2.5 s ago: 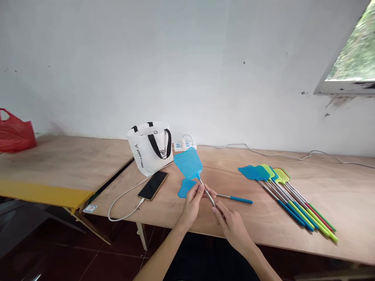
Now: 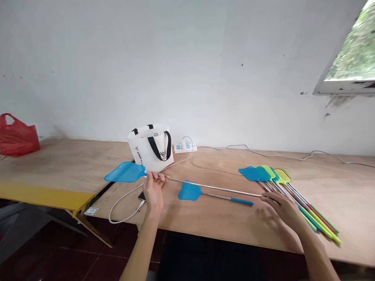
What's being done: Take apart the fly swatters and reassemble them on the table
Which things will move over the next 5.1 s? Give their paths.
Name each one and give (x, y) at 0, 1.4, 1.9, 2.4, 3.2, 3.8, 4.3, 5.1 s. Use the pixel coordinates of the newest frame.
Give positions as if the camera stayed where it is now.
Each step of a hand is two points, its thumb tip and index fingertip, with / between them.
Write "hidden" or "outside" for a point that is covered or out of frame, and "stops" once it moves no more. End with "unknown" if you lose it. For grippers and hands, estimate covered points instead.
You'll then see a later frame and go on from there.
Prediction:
blue telescopic fly swatter: (193, 184) (206, 197) (209, 197) (197, 186) (189, 188) (202, 200) (203, 194) (214, 189)
left hand: (148, 170)/(155, 179) (208, 191)/(219, 192) (212, 192)/(222, 198) (179, 175)/(186, 183) (150, 175)/(163, 178) (207, 197)/(222, 201) (205, 189)/(215, 197) (219, 202)/(223, 209)
right hand: (265, 196)/(261, 197) (218, 208)/(213, 211) (222, 204)/(219, 204) (240, 196)/(239, 201) (256, 201)/(256, 204) (216, 209)/(210, 207) (220, 206)/(215, 202) (238, 194)/(234, 194)

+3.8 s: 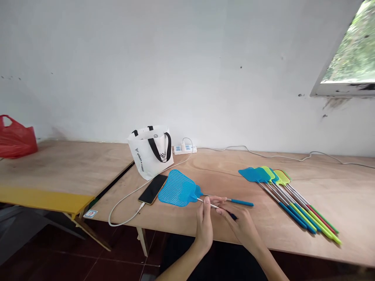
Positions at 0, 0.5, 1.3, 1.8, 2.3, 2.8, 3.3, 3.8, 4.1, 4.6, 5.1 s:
blue telescopic fly swatter: (203, 201) (204, 196) (215, 190) stops
blue telescopic fly swatter: (215, 197) (215, 197) (215, 197) (214, 198) (210, 194) (204, 191) (195, 184) (204, 194) (207, 200) stops
left hand: (208, 198)/(223, 202) (206, 191)/(216, 198) (219, 203)/(224, 211) (223, 213)/(227, 220) (216, 196)/(222, 195) (196, 184)/(205, 192) (153, 172)/(161, 182) (196, 186)/(207, 195) (203, 193)/(215, 200) (214, 196)/(214, 199) (206, 193)/(215, 201)
right hand: (217, 210)/(211, 209) (221, 208)/(215, 204) (239, 195)/(234, 195) (230, 201)/(228, 203) (235, 201)/(231, 199) (231, 201)/(227, 202) (264, 199)/(261, 196) (239, 205)/(232, 203) (223, 206)/(215, 202) (219, 206)/(215, 207) (219, 207)/(216, 205)

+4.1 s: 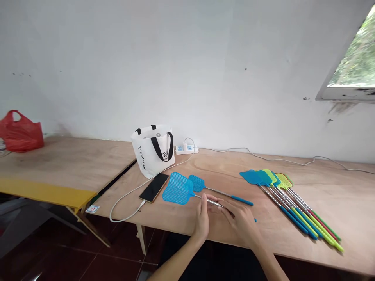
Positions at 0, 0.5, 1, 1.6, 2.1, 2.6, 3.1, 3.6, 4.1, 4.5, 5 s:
blue telescopic fly swatter: (207, 201) (207, 200) (206, 200) (193, 186) (192, 185) (178, 188) (203, 199) (207, 196) (207, 198) (206, 201) (207, 199)
left hand: (203, 194)/(215, 202) (214, 197)/(214, 201) (206, 194)/(215, 202) (166, 174)/(171, 182) (149, 171)/(160, 180) (138, 176)/(152, 178) (198, 192)/(211, 195) (221, 204)/(221, 203) (209, 194)/(216, 197) (202, 192)/(210, 195) (209, 195)/(216, 199)
right hand: (223, 207)/(215, 204) (218, 208)/(215, 209) (218, 208)/(215, 207) (245, 200)/(244, 203) (258, 201)/(254, 199) (245, 203)/(241, 202) (223, 209)/(218, 208) (222, 205)/(217, 208) (220, 206)/(217, 206) (218, 208)/(215, 209) (220, 207)/(215, 205)

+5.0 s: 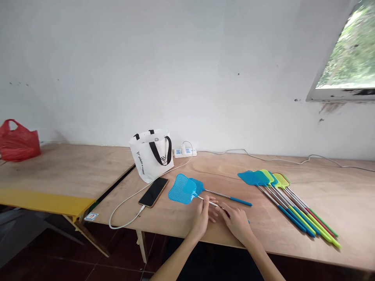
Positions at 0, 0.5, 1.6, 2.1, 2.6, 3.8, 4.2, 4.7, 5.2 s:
blue telescopic fly swatter: (217, 194) (217, 194) (217, 194) (217, 194) (217, 194) (217, 194) (219, 195) (248, 189) (265, 195)
blue telescopic fly swatter: (207, 201) (213, 199) (215, 200) (215, 200) (215, 200) (215, 200) (215, 200) (244, 191) (260, 197)
left hand: (208, 196)/(216, 200) (221, 208)/(224, 219) (220, 218)/(223, 211) stops
right hand: (220, 208)/(216, 207) (233, 206)/(221, 201) (224, 212)/(215, 207) (223, 211)/(215, 207) (224, 211)/(215, 207) (224, 209)/(219, 207) (229, 204)/(226, 202) (255, 200)/(253, 201) (266, 202)/(266, 199)

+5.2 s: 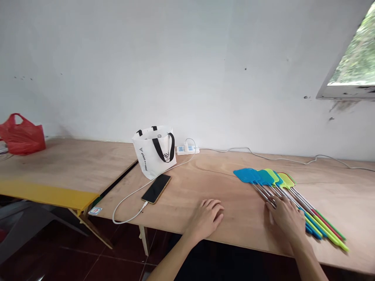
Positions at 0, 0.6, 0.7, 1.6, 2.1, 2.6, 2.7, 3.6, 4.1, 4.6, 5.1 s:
right hand: (269, 202)/(269, 199) (229, 208)/(222, 202) stops

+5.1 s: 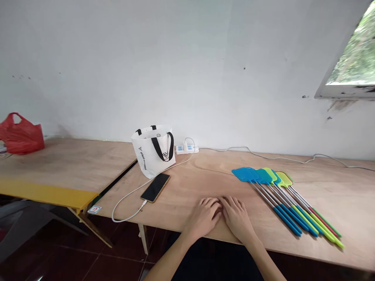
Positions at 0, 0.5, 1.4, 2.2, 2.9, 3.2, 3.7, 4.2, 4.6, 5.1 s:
blue telescopic fly swatter: (268, 196) (268, 196) (268, 196) (242, 188) (272, 192) (270, 194) (254, 186) (230, 207) stops
blue telescopic fly swatter: (263, 197) (263, 197) (263, 197) (240, 189) (268, 194) (267, 195) (251, 189) (229, 208) stops
blue telescopic fly swatter: (272, 196) (272, 196) (272, 196) (272, 196) (272, 196) (267, 200) (251, 191) (230, 208) stops
left hand: (221, 214)/(224, 210) (221, 214)/(225, 209) (221, 214)/(224, 210) (220, 205)/(220, 199) (209, 192)/(210, 190) (210, 193)/(212, 192) (201, 184)/(207, 187) (184, 197)/(226, 200) (191, 209)/(221, 196) (202, 198)/(219, 193)
right hand: (226, 208)/(218, 201) (226, 208)/(218, 201) (265, 198)/(266, 195) (250, 202)/(242, 190) (272, 198)/(271, 193) (271, 203)/(272, 198) (261, 200)/(254, 194) (241, 212)/(229, 207) (242, 214)/(228, 206) (229, 210)/(217, 202)

